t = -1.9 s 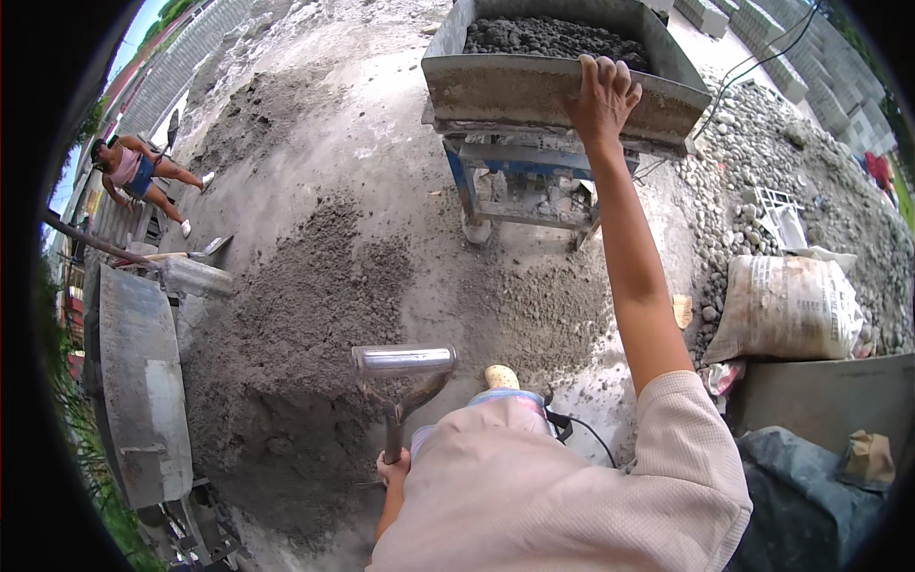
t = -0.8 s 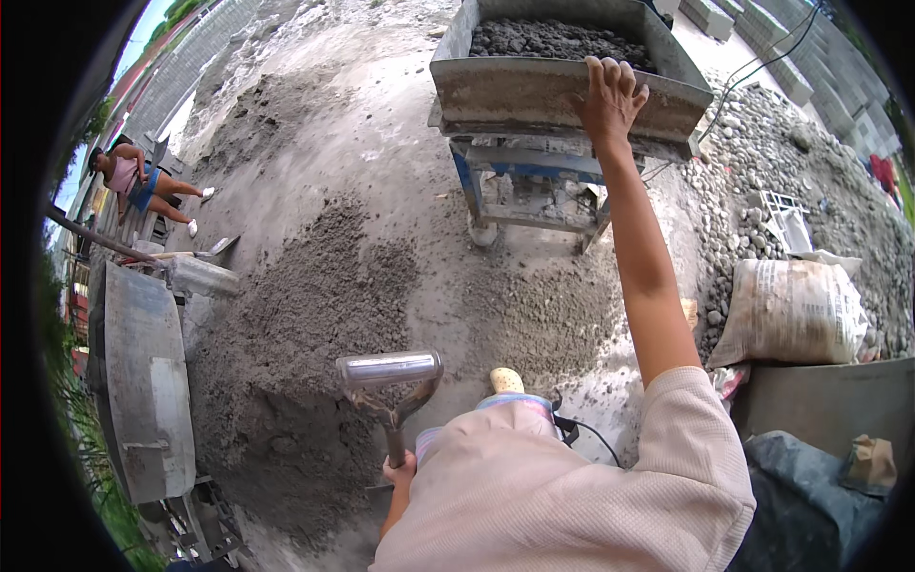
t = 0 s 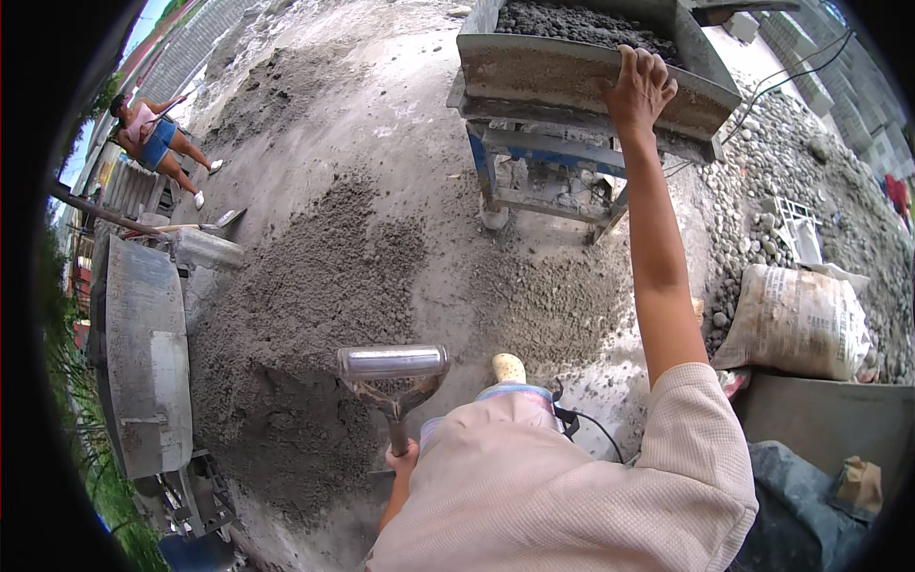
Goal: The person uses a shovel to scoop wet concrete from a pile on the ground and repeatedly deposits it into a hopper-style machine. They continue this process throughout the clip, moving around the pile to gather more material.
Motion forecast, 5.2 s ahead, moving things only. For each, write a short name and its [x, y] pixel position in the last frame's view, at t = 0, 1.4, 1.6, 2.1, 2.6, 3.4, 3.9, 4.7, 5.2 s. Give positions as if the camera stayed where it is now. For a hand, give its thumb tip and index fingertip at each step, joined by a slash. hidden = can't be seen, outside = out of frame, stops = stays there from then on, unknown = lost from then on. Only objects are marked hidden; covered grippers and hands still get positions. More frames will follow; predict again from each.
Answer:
metal shovel with D-shaped handle: [397, 433] [395, 467] [404, 480] [508, 466] [474, 444] [429, 406] [419, 422] [406, 462] [408, 397]
left hand: [395, 442]/[396, 445] [397, 457]/[399, 459] [408, 456]/[411, 461] [531, 444]/[533, 446] [506, 459]/[506, 458] [390, 482]/[389, 480] [405, 405]/[415, 411] [405, 438]/[404, 442] [381, 333]/[377, 339]
right hand: [600, 79]/[623, 50] [415, 451]/[420, 427] [468, 503]/[473, 491] [616, 525]/[617, 528] [569, 461]/[571, 464] [520, 411]/[523, 416] [529, 460]/[527, 467] [563, 542]/[552, 551] [629, 506]/[612, 516]

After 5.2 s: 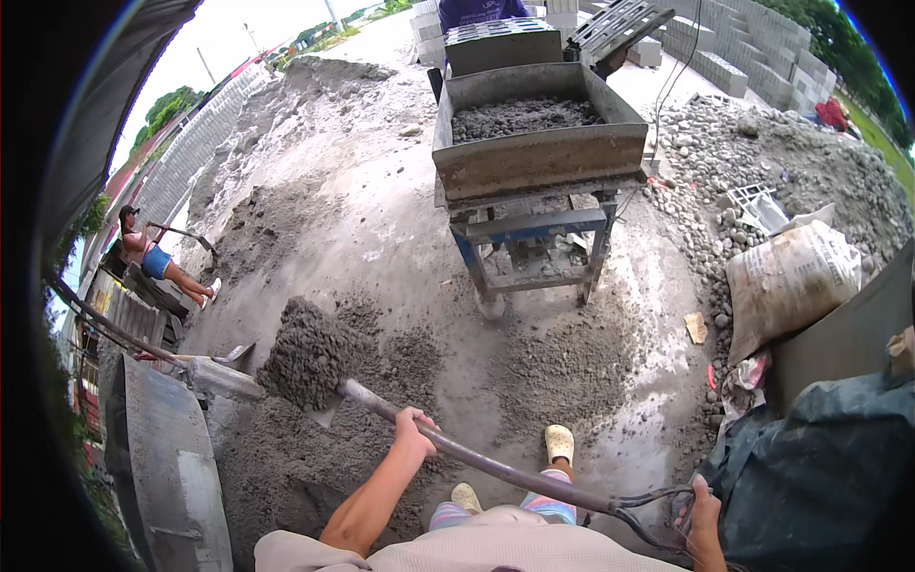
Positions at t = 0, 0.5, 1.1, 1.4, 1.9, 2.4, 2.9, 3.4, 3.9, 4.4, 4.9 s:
metal shovel with D-shaped handle: [465, 455] [546, 250] [502, 235] [467, 448] [519, 533] [461, 541] [440, 539] [452, 529] [469, 525] [463, 554] [449, 501]
left hand: [424, 412]/[421, 418] [530, 188]/[522, 190] [432, 141]/[432, 154] [471, 435]/[471, 441] [539, 508]/[542, 511] [491, 518]/[498, 520] [470, 519]/[473, 522] [444, 527]/[455, 525] [453, 524]/[457, 527] [451, 543]/[453, 547] [417, 472]/[415, 478]
right hand: [700, 480]/[690, 499] [668, 459]/[650, 479] [670, 368]/[653, 388] [686, 414]/[681, 434] [610, 488]/[621, 499] [509, 506]/[522, 514] [484, 503]/[495, 509] [504, 481]/[514, 492] [551, 458]/[556, 471] [617, 496]/[617, 512] [678, 489]/[670, 504]

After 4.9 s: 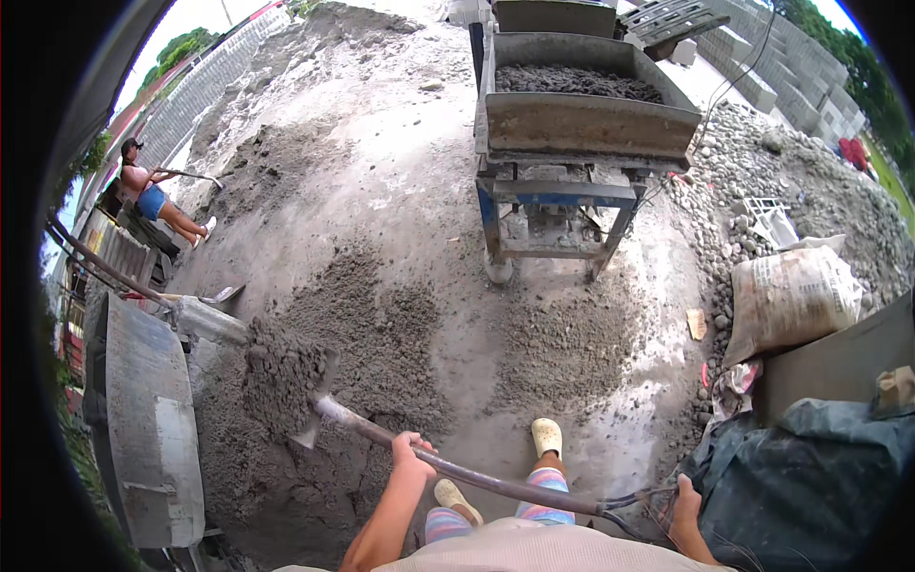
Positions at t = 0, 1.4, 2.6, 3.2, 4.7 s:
metal shovel with D-shaped handle: [450, 469] [442, 399] [421, 459] [429, 475] [436, 385]
left hand: [417, 435]/[415, 442] [429, 375]/[432, 386] [415, 449]/[417, 454] [421, 453]/[419, 458] [413, 353]/[412, 365]
right hand: [683, 477]/[672, 492] [673, 376]/[663, 397] [567, 422]/[553, 439] [638, 498]/[620, 510] [658, 398]/[644, 417]

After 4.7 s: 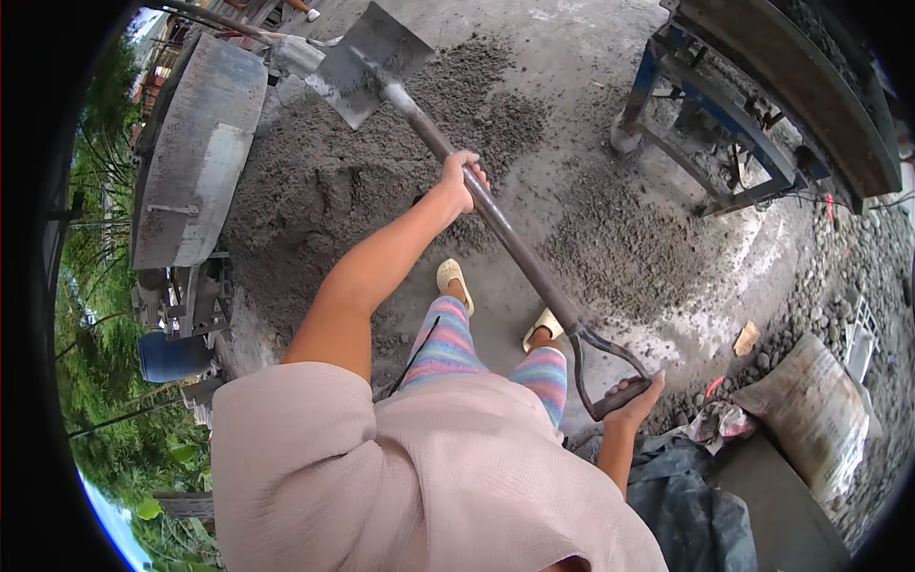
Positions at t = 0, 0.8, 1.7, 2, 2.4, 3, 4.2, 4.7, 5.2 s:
metal shovel with D-shaped handle: [483, 200] [530, 262] [503, 267] [666, 151] [741, 170] [509, 189] [456, 283] [484, 262] [777, 201]
left hand: [483, 157]/[474, 168] [527, 247]/[524, 253] [504, 211]/[496, 214] [700, 63]/[683, 56] [768, 98]/[755, 87] [517, 148]/[506, 158] [455, 262]/[453, 266] [492, 219]/[484, 223] [808, 161]/[796, 148]
right hand: [668, 380]/[642, 384] [660, 312]/[649, 324] [612, 465]/[595, 464] [651, 453]/[628, 459] [625, 413]/[613, 425] [654, 397]/[635, 403] [586, 377]/[572, 380] [616, 460]/[594, 459] [642, 466]/[620, 470]

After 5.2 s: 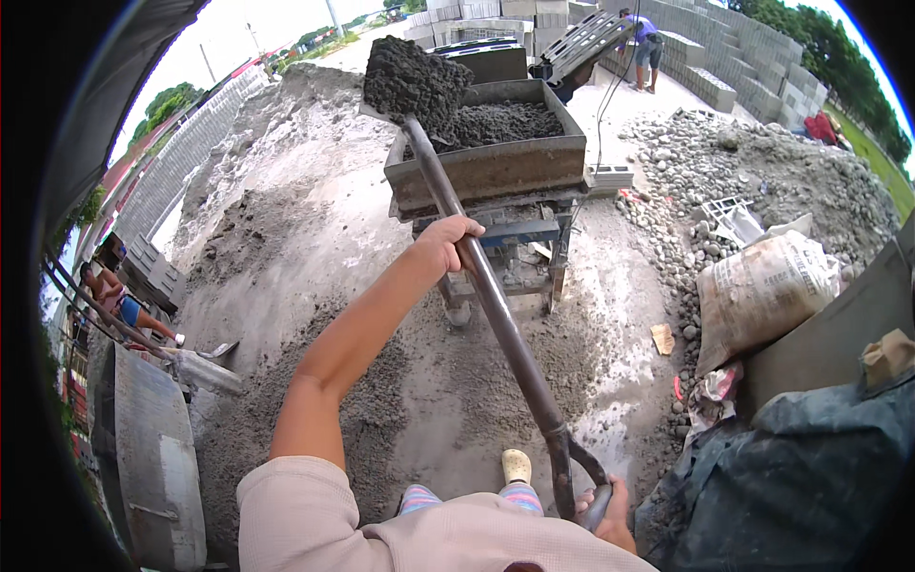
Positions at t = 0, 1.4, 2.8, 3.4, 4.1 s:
metal shovel with D-shaped handle: [479, 272] [467, 418] [386, 480] [429, 265] [348, 266]
left hand: [481, 231]/[472, 233] [458, 406]/[464, 412] [365, 456]/[365, 460] [430, 229]/[421, 230] [333, 211]/[325, 221]
right hand: [612, 475]/[597, 491] [655, 337]/[659, 352] [578, 492]/[566, 504] [558, 457]/[546, 469] [530, 411]/[522, 428]

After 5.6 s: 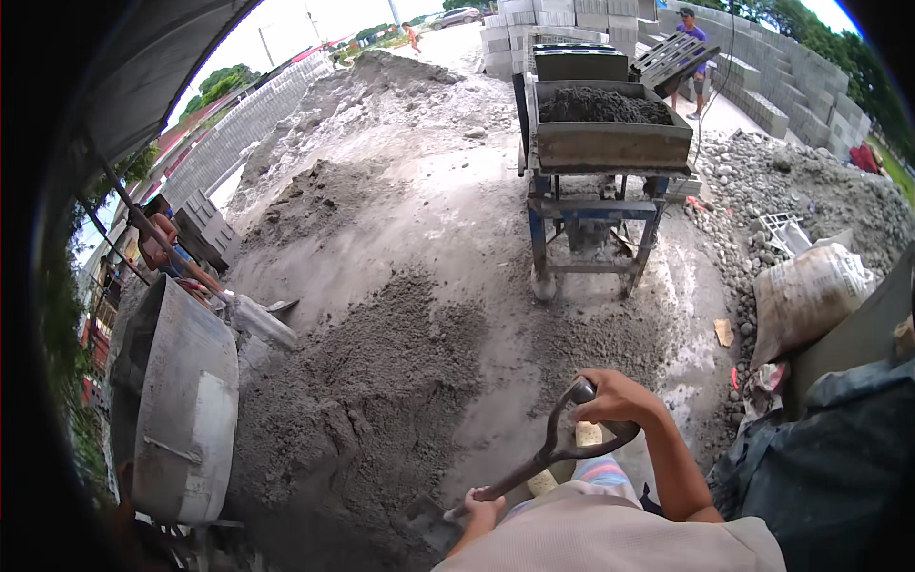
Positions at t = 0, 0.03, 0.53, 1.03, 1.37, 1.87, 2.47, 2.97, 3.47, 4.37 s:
metal shovel with D-shaped handle: [508, 483] [506, 483] [492, 498] [535, 489] [580, 451] [720, 389] [773, 366] [713, 368] [577, 405] [751, 340]
left hand: [470, 491]/[475, 495] [468, 490]/[474, 495] [462, 500]/[467, 505] [477, 494]/[484, 499] [493, 447]/[504, 455] [677, 393]/[682, 397] [772, 358]/[773, 361] [695, 366]/[696, 370] [535, 414]/[534, 418] [746, 335]/[748, 339]
right hand: [578, 417]/[581, 401] [577, 417]/[579, 400] [568, 444]/[571, 417] [644, 429]/[645, 414] [716, 401]/[710, 409] [822, 370]/[819, 383] [872, 309]/[872, 300] [799, 318]/[799, 326] [689, 376]/[687, 385] [843, 301]/[843, 308]

